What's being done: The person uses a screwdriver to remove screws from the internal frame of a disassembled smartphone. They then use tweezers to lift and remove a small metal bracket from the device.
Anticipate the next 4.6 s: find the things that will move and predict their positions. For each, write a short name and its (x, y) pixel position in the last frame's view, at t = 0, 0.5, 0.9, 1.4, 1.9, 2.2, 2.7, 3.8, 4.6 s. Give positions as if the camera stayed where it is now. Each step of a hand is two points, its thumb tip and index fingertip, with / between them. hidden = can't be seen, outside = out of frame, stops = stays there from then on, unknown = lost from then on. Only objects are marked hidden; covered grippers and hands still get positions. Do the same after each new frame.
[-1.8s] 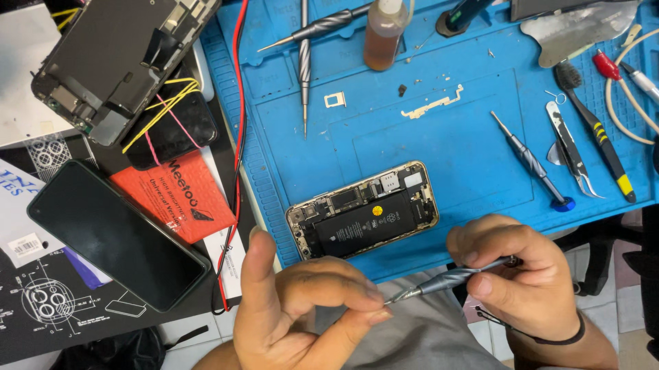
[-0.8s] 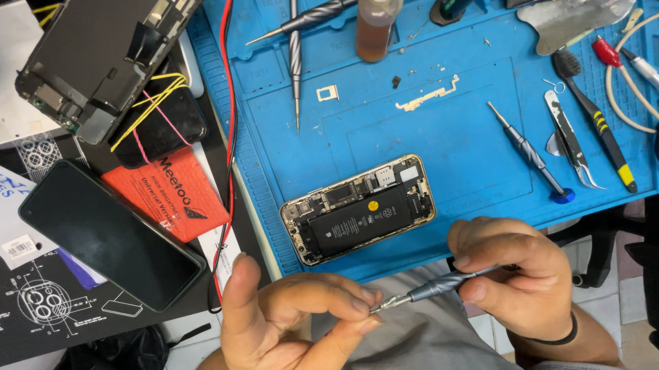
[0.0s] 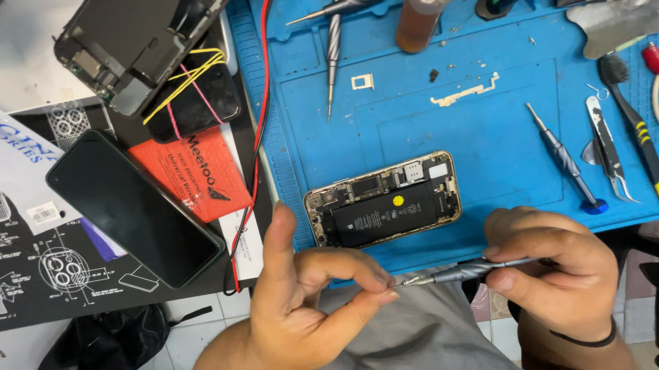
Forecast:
grey screwdriver with black cap: (465, 271) (462, 268) (461, 271) (515, 197) (488, 191) (463, 190) (478, 188) (476, 188) (558, 167)
left hand: (381, 300)/(280, 203) (378, 295)/(274, 200) (383, 297)/(291, 205) (349, 276)/(237, 208) (353, 270)/(252, 203) (353, 263)/(253, 199) (355, 263)/(262, 197) (354, 260)/(267, 196) (350, 255)/(271, 195)
right hand: (487, 284)/(498, 252) (477, 280)/(493, 251) (477, 283)/(487, 254) (535, 227)/(547, 196) (502, 215)/(505, 187) (476, 233)/(498, 207) (487, 224)/(521, 200) (493, 220)/(524, 199) (575, 192)/(592, 165)

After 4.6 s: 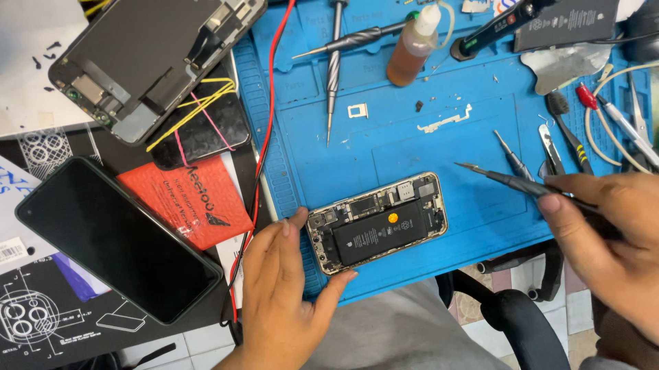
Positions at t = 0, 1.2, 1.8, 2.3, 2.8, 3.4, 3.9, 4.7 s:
grey screwdriver with black cap: (525, 186) (479, 181) stops
left hand: (350, 273)/(283, 217) (346, 277)/(289, 215) (349, 274)/(291, 213) (346, 274)/(294, 217) (347, 277)/(299, 221) (348, 279)/(302, 221) (348, 280)/(310, 222) (346, 282)/(311, 227)
right hand: (542, 207)/(553, 185) (454, 215)/(441, 192) (443, 221)/(441, 195) (451, 224)/(449, 198) (441, 222)/(445, 189) (439, 227)/(446, 189) (435, 233)/(448, 192) (431, 239)/(450, 192)

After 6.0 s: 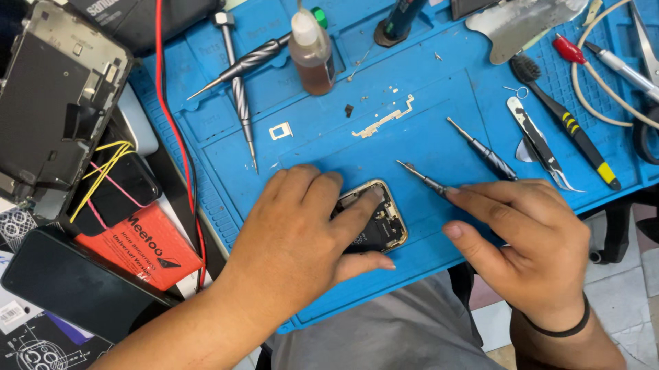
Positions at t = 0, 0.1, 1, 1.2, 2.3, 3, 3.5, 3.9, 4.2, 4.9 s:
grey screwdriver with black cap: (449, 193) (449, 195) (443, 191) (437, 207) (438, 201) stops
thin metal bracket: (384, 120) (384, 120) (384, 120) (384, 120) (384, 120) (384, 120) (384, 120) (385, 119) (392, 118) (403, 124)
left hand: (385, 272)/(374, 191) (386, 269)/(375, 191) (393, 261)/(370, 195) (394, 261)/(372, 193) (398, 271)/(366, 199) (395, 267)/(372, 196) (358, 304)/(332, 246) (294, 327)/(247, 296) (276, 318)/(239, 292) (282, 321)/(245, 303)
right hand: (444, 223)/(458, 191) (446, 226)/(459, 194) (437, 232)/(447, 194) (431, 233)/(439, 199) (433, 226)/(439, 201) (431, 226)/(437, 201) (464, 201)/(474, 178) (421, 116)/(412, 116) (401, 131)/(399, 115) (416, 135)/(417, 126)

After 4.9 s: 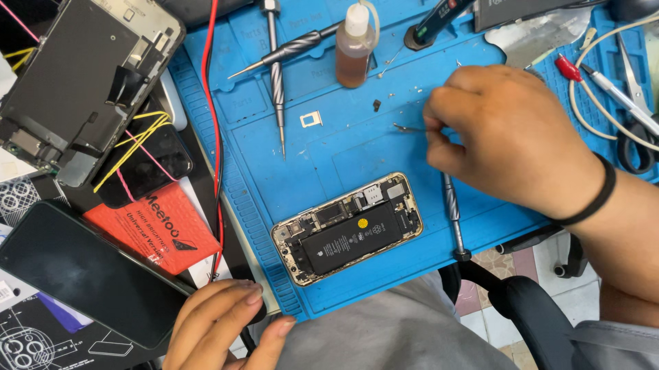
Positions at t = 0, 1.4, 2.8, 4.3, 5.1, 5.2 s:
left hand: (290, 316)/(257, 294) (381, 270)/(403, 226) (393, 242)/(398, 183) (389, 246)/(399, 183) (394, 241)/(395, 183) (394, 242)/(395, 184)
right hand: (437, 137)/(440, 128) (439, 231)/(459, 204) (502, 206)/(521, 182) (435, 231)/(452, 194) (438, 225)/(451, 195) (436, 225)/(452, 194)

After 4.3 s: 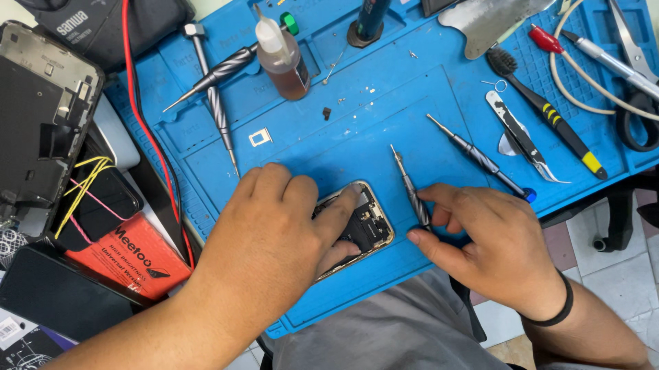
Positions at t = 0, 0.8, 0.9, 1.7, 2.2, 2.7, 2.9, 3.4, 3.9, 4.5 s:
grey screwdriver with blue cap: (480, 157) (480, 157) (480, 157) (480, 157) (480, 157) (480, 157) (480, 157) (480, 157) (511, 164) (385, 196)
right hand: (413, 233)/(425, 192) (416, 226)/(425, 193) (415, 226)/(426, 192) (413, 225)/(424, 193) (415, 224)/(427, 192) (415, 222)/(428, 192) (415, 222)/(428, 190) (502, 197)/(521, 167) (547, 183)/(552, 159) (419, 203)/(416, 192)

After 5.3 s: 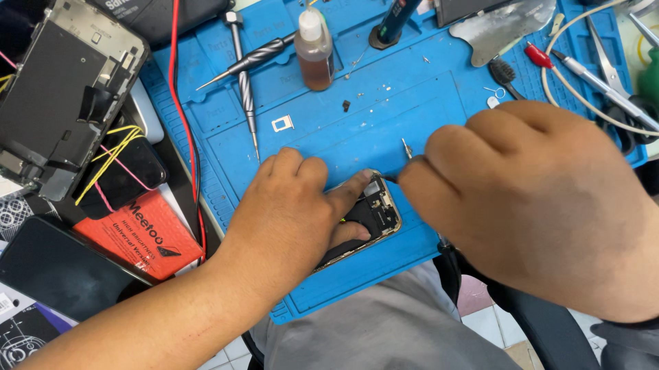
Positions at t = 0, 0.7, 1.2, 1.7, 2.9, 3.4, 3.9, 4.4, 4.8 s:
grey screwdriver with blue cap: (392, 178) hidden hidden (372, 176) (428, 170) (412, 171) (411, 174) (410, 178) (404, 173)
left hand: (363, 239)/(368, 172) (363, 242)/(352, 188) (363, 241)/(356, 180) (362, 240)/(365, 174) (361, 241)/(366, 183) (363, 243)/(367, 184) (362, 240)/(368, 181) (360, 239)/(368, 187) (360, 241)/(367, 178)
right hand: (449, 194)/(451, 187) (429, 210)/(393, 178) (433, 217)/(387, 192) (447, 210)/(418, 196) (446, 175)/(449, 157) (433, 179)/(429, 163) (431, 203)/(423, 190) (426, 197)/(428, 174) (424, 187)/(425, 165)

